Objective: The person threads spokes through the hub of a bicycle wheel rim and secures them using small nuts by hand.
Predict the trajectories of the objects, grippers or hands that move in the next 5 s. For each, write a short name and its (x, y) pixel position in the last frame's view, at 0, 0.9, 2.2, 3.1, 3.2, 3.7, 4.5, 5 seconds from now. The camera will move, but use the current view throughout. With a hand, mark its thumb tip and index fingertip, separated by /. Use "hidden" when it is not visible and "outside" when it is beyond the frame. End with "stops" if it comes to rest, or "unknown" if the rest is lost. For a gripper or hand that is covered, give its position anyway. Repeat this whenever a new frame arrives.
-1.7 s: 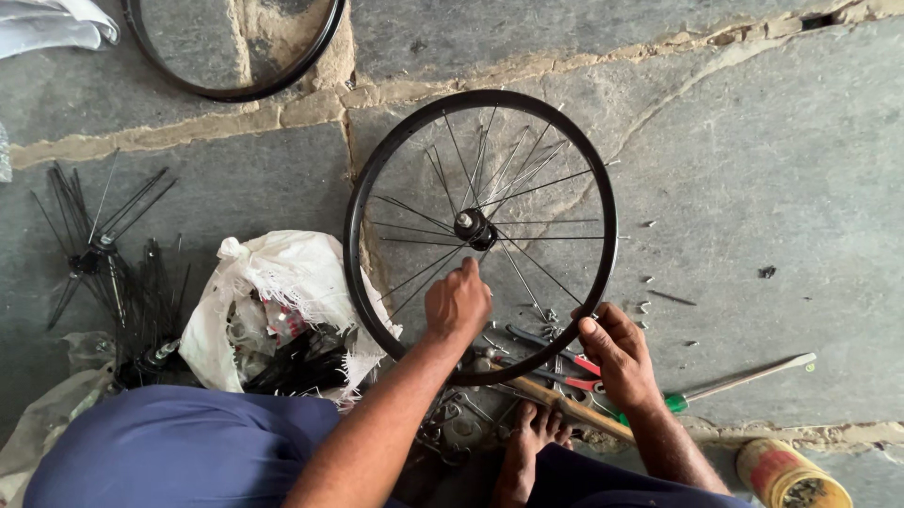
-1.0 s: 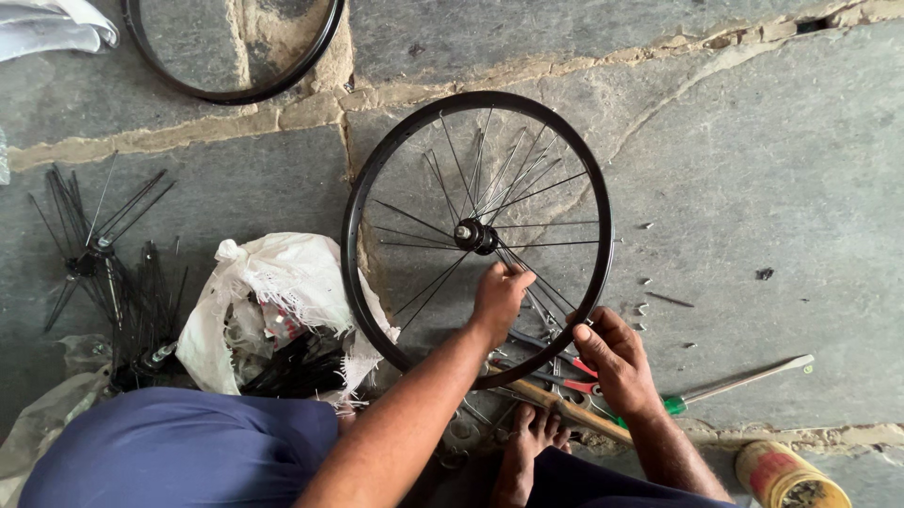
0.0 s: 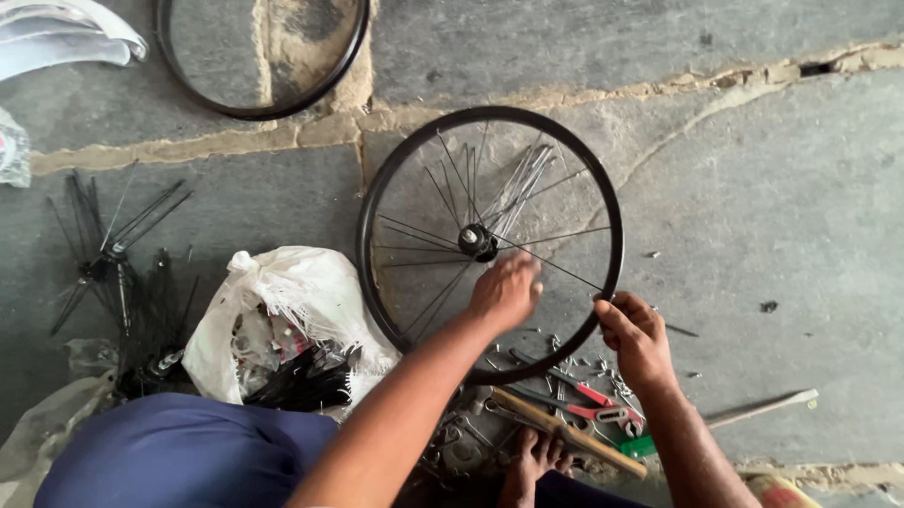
black bicycle wheel with hub and spokes: (487, 244) (487, 245) (492, 243) (491, 243) (494, 240) (494, 251) (488, 241) (506, 258)
left hand: (538, 287)/(532, 268) (537, 269)/(534, 277) (461, 231)/(463, 225) (569, 307)/(568, 331) (563, 318)/(556, 328) (576, 325)/(574, 333) (581, 317)/(578, 326) (587, 317)/(586, 328)
right hand: (603, 305)/(598, 303) (589, 312)/(594, 310) (595, 309)/(593, 319) (588, 318)/(591, 321) (596, 313)/(596, 316) (644, 311)/(636, 298) (647, 348)/(638, 349) (611, 338)/(613, 328)

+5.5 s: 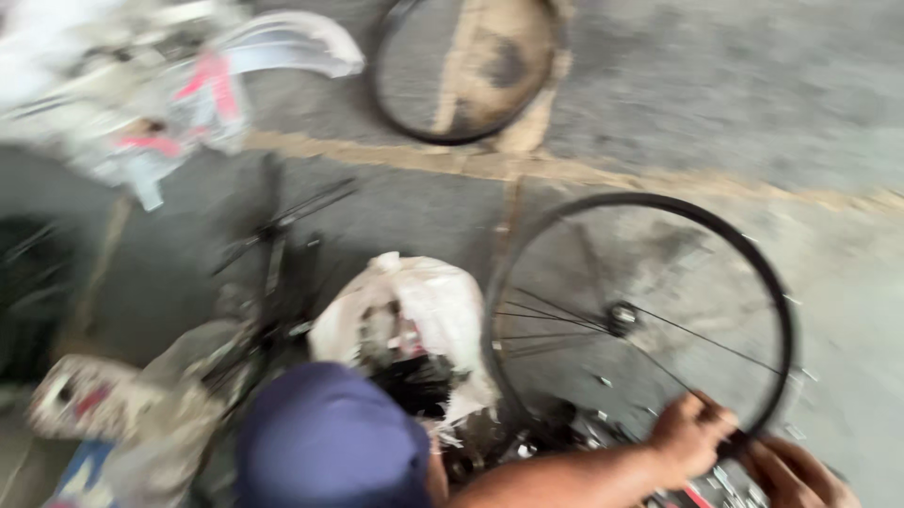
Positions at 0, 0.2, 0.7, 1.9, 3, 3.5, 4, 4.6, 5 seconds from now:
black bicycle wheel with hub and spokes: (636, 327) (617, 329) (625, 331) (628, 330) (631, 335) (626, 331) stops
left hand: (734, 421)/(722, 422) (721, 417)/(719, 417) (720, 410)/(714, 415) (723, 418)/(724, 424) (730, 429)/(733, 414) (720, 428)/(709, 426) (716, 424)/(703, 421) (716, 419)/(705, 420) (728, 416)/(711, 415)
right hand: (771, 432)/(766, 426) (754, 449)/(743, 440) (754, 444)/(743, 441) (751, 441)/(729, 445) (738, 443)/(725, 434) (755, 449)/(731, 437) (746, 465)/(734, 448) (753, 467)/(739, 449) (738, 459)/(729, 453)

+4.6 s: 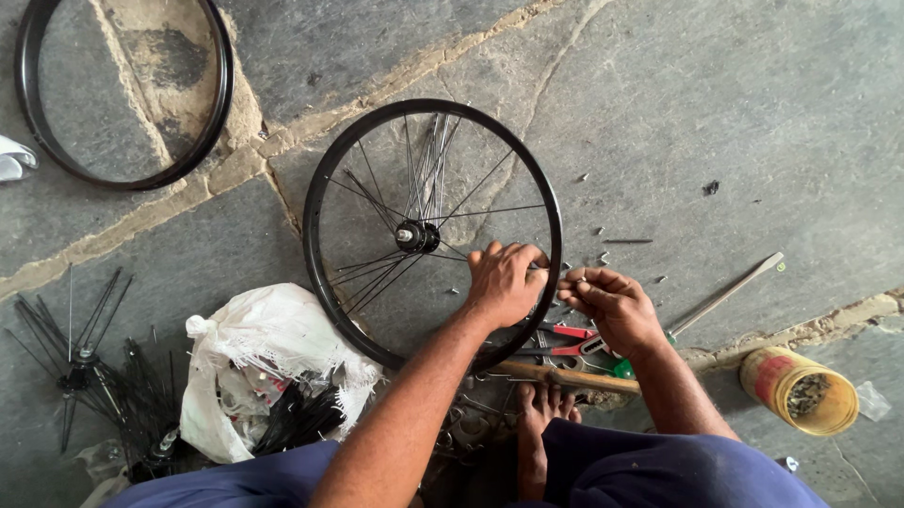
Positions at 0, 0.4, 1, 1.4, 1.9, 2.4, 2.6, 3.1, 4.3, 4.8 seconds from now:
left hand: (537, 266)/(535, 271) (544, 258)/(537, 263) (526, 282)/(532, 281) (523, 280)/(520, 285) (527, 291)/(531, 295) (526, 267)/(528, 270) (525, 267)/(528, 270) (534, 265)/(541, 272) (523, 266)/(519, 264) (523, 272)/(517, 271)
right hand: (585, 283)/(571, 276) (574, 284)/(568, 283) (592, 260)/(584, 264) (586, 255)/(578, 259) (593, 244)/(585, 246) (602, 278)/(609, 277) (601, 281)/(598, 270) (577, 275)/(575, 263) (559, 281)/(562, 263) (558, 281)/(559, 261)

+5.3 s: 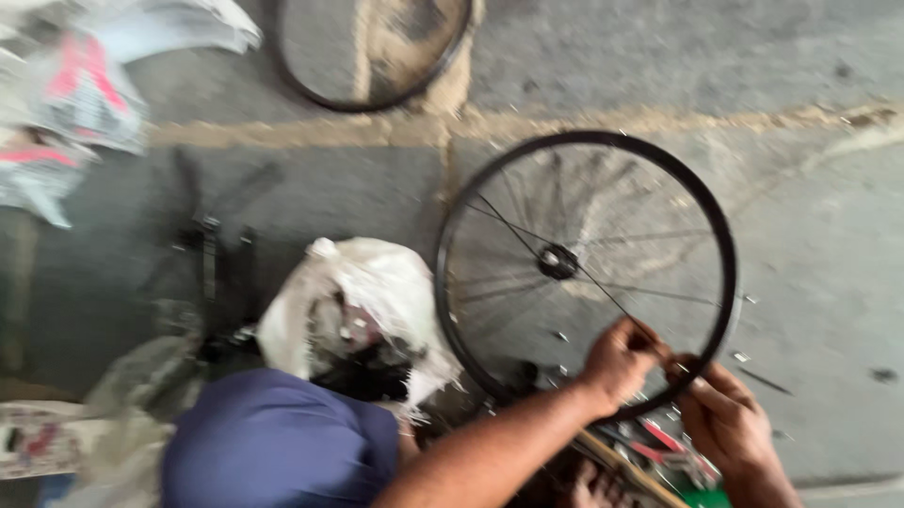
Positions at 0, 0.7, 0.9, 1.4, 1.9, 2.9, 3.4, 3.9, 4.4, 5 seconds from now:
left hand: (667, 346)/(657, 340) (475, 208)/(462, 211) (474, 198)/(458, 197) (673, 344)/(665, 351) (666, 359)/(678, 364) (660, 356)/(675, 367) (660, 355)/(675, 366) (670, 358)/(653, 361) (668, 358)/(662, 356) (670, 352)/(651, 352)

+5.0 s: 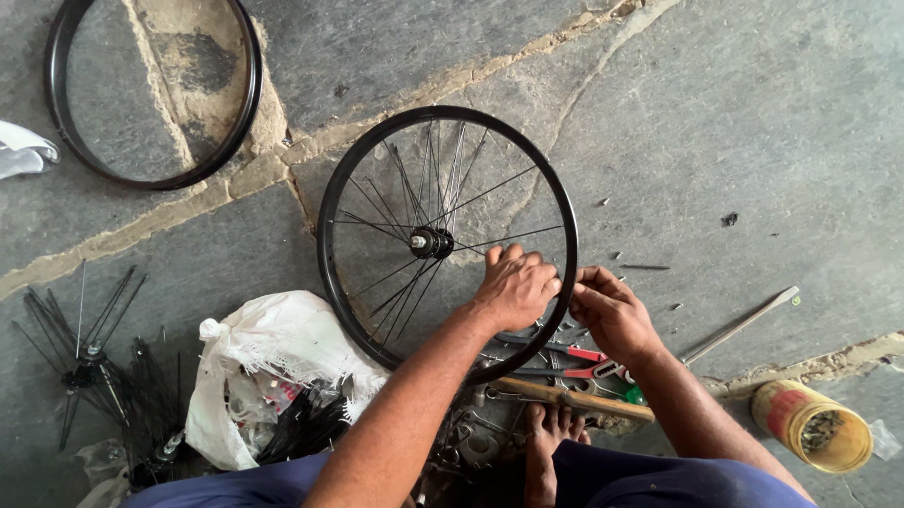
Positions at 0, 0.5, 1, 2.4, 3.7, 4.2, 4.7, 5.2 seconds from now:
left hand: (555, 281)/(545, 287) (553, 275)/(547, 280) (549, 279)/(547, 277) (549, 273)/(547, 278) (433, 257)/(413, 261) (459, 246)/(468, 261) (399, 229)/(406, 218) (397, 226)/(399, 217)
right hand: (580, 286)/(571, 281) (556, 324)/(553, 304) (552, 324)/(551, 310) (552, 321)/(550, 305) (562, 294)/(560, 312) (556, 300)/(552, 318) stops

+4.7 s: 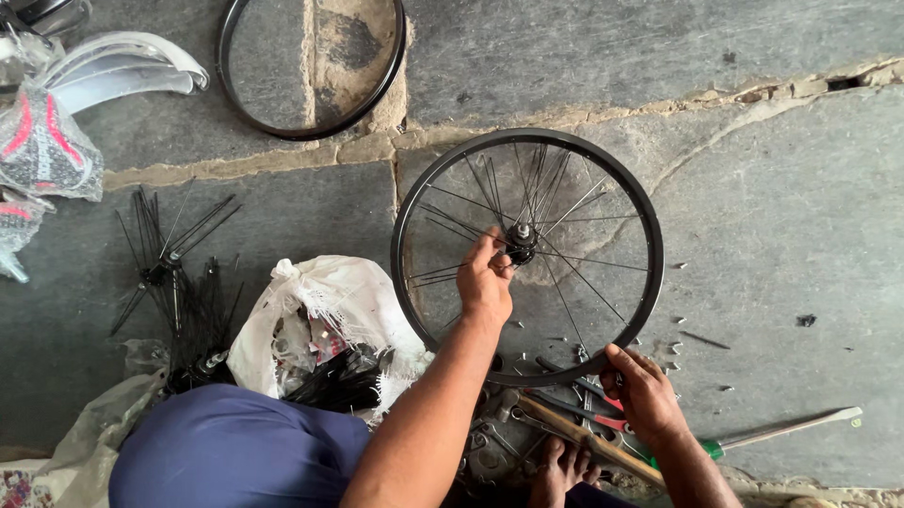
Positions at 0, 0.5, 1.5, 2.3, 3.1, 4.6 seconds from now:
black bicycle wheel with hub and spokes: (525, 254) (526, 256) (530, 256) (512, 255) (516, 257) (506, 258)
left hand: (485, 237)/(492, 230) (484, 234)/(486, 227) (572, 345)/(564, 347) (598, 311)/(604, 327) stops
right hand: (613, 349)/(601, 361) (613, 348)/(603, 365) (613, 352)/(612, 362) (677, 341)/(666, 332) (653, 344)/(650, 331) (625, 339)/(632, 331)

